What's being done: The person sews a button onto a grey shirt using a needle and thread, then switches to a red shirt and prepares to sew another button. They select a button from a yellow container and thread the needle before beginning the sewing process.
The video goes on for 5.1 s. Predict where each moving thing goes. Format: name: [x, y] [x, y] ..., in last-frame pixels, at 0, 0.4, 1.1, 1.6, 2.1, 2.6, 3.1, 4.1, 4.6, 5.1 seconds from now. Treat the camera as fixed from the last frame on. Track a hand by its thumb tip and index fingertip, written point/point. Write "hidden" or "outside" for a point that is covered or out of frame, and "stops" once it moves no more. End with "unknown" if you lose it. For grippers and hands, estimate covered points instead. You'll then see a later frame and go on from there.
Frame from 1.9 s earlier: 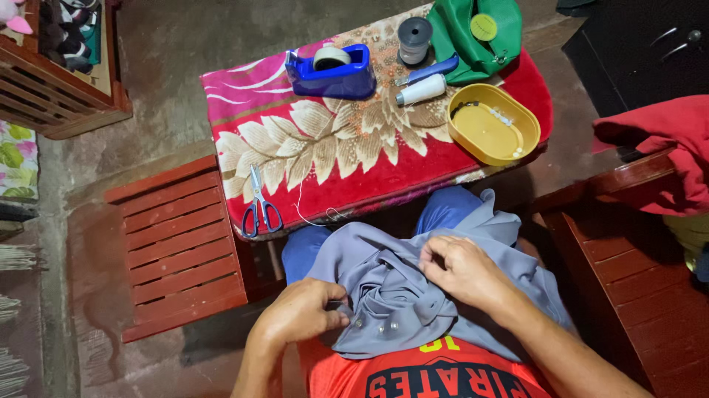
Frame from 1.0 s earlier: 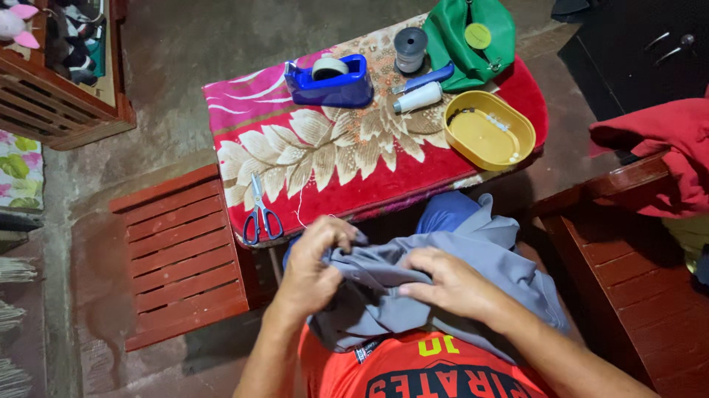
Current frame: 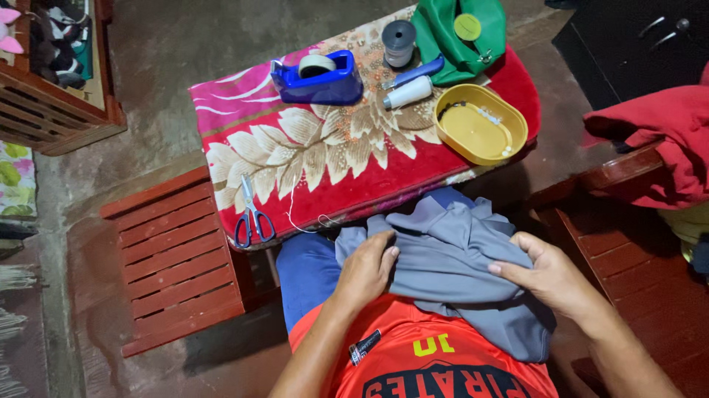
grey shirt: [449, 265] [445, 259] [452, 268] [453, 269] [438, 246] [439, 257] [441, 243] [419, 242] stops
left hand: [398, 248]/[392, 230] [408, 271]/[406, 265] [417, 262]/[406, 254] [404, 242]/[404, 212] [359, 204]/[351, 184] [404, 226]/[410, 216] [396, 218]/[383, 213] [360, 185]/[361, 178] [364, 179]/[366, 176] [367, 181]/[369, 177]
right hand: [489, 266]/[491, 256] [490, 274]/[483, 257] [488, 272]/[479, 241] [503, 283]/[479, 258] [478, 231]/[469, 204] [446, 243]/[449, 224] [438, 188]/[444, 178] [379, 185]/[379, 178] [378, 189]/[378, 178] [374, 185]/[378, 178]

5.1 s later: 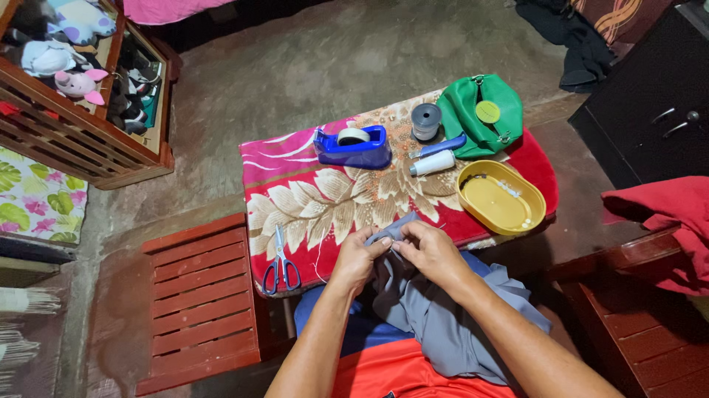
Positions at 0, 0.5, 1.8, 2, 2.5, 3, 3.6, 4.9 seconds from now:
left hand: [389, 241]/[391, 236] [390, 244]/[390, 242] [393, 269]/[392, 251] [391, 268]/[384, 259] [391, 259]/[388, 252] [388, 259]/[385, 255] [394, 259]/[389, 250] [399, 265]/[394, 260]
right hand: [396, 246]/[400, 240] [395, 252]/[402, 243] [402, 271]/[397, 259] [405, 267]/[404, 254] [405, 260]/[406, 247] [404, 261]/[406, 253] [405, 255]/[404, 257] [404, 265]/[406, 259]

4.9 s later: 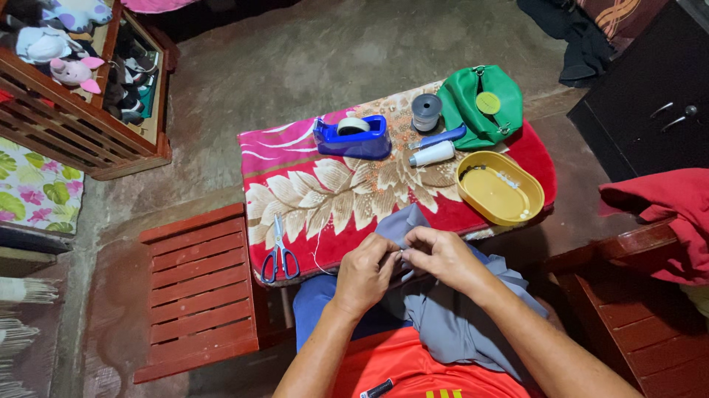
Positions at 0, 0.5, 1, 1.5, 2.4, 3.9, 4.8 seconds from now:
right hand: [404, 255]/[405, 250] [405, 262]/[407, 250] [403, 253]/[410, 246] [399, 258]/[405, 245] [403, 250]/[409, 245] [432, 250]/[426, 253] [420, 262]/[419, 252]

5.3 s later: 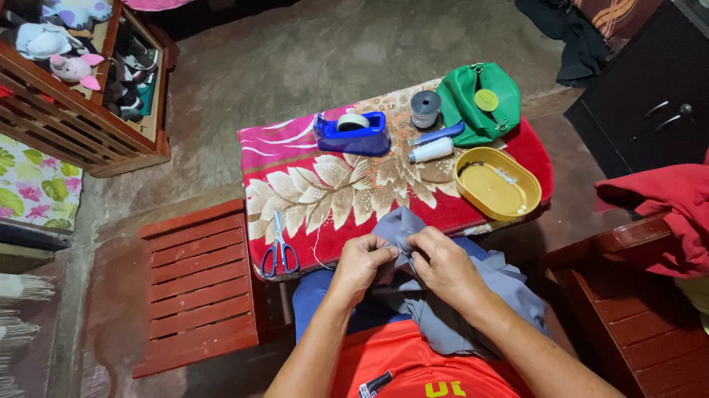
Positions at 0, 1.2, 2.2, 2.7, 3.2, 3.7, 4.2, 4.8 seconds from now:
left hand: [396, 249]/[391, 256] [398, 254]/[394, 260] [397, 254]/[398, 249] [393, 255]/[389, 236] [396, 257]/[396, 243] [405, 260]/[398, 248] [401, 255]/[397, 254] [403, 258]/[399, 259]
right hand: [414, 253]/[411, 243] [408, 257]/[408, 252] [406, 259]/[412, 254] [403, 265]/[406, 259] [407, 260]/[413, 259] [415, 250]/[416, 254] [412, 255]/[415, 258] [415, 263]/[422, 258]

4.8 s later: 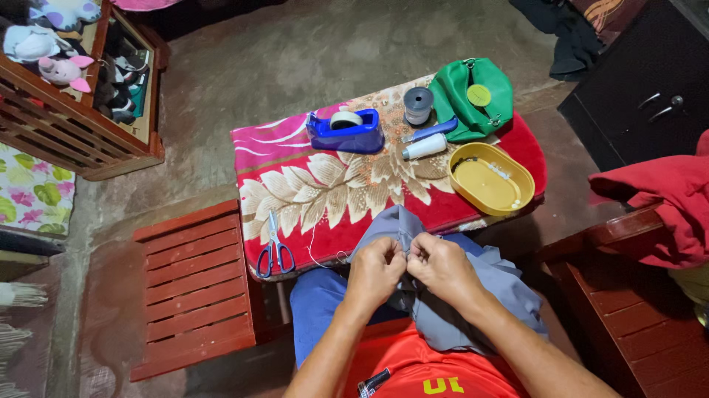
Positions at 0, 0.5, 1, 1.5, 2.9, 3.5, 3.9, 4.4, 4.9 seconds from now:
grey shirt: [441, 312] [441, 309] [441, 307] [442, 308] [442, 306] [431, 283] [451, 282] [367, 234] outside
left hand: [400, 254]/[396, 256] [401, 253]/[400, 263] [408, 258]/[402, 252] [400, 258]/[398, 258] [403, 256]/[401, 256] [340, 218]/[338, 222] [394, 261]/[390, 241] [291, 234]/[280, 199] outside
right hand: [412, 259]/[419, 254] [415, 260]/[416, 261] [418, 251]/[418, 256] [414, 259]/[415, 261] [416, 258]/[416, 261] [433, 266]/[444, 229] [436, 245]/[438, 248] [468, 202]/[450, 202] [378, 251]/[366, 251]

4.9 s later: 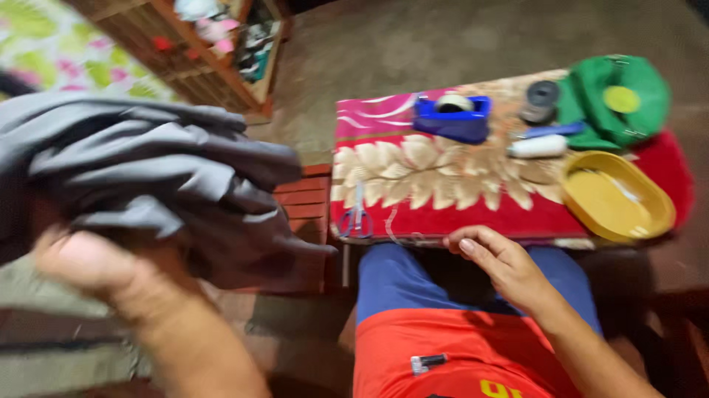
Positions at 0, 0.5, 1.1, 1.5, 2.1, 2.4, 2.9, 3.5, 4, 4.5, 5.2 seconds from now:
grey shirt: [155, 182] [215, 236] [218, 243] [200, 227] [266, 220] stops
red shirt: outside outside outside outside outside outside outside outside outside [638, 304] [457, 298]
left hand: [57, 171]/[62, 119] [239, 239]/[229, 226] [246, 262]/[256, 247] [184, 234]/[189, 224] [423, 216]/[427, 211] [445, 220]/[450, 216] [502, 235]/[509, 232] [632, 278]/[653, 234] [589, 268]/[591, 219] [385, 268]/[379, 247] [331, 308]/[343, 289]
right hand: [464, 243]/[449, 241] [286, 236]/[290, 210] [289, 244]/[288, 226] [333, 252]/[329, 244] [469, 226]/[465, 222] [543, 239]/[540, 233] outside outside outside outside [484, 299]/[470, 271]

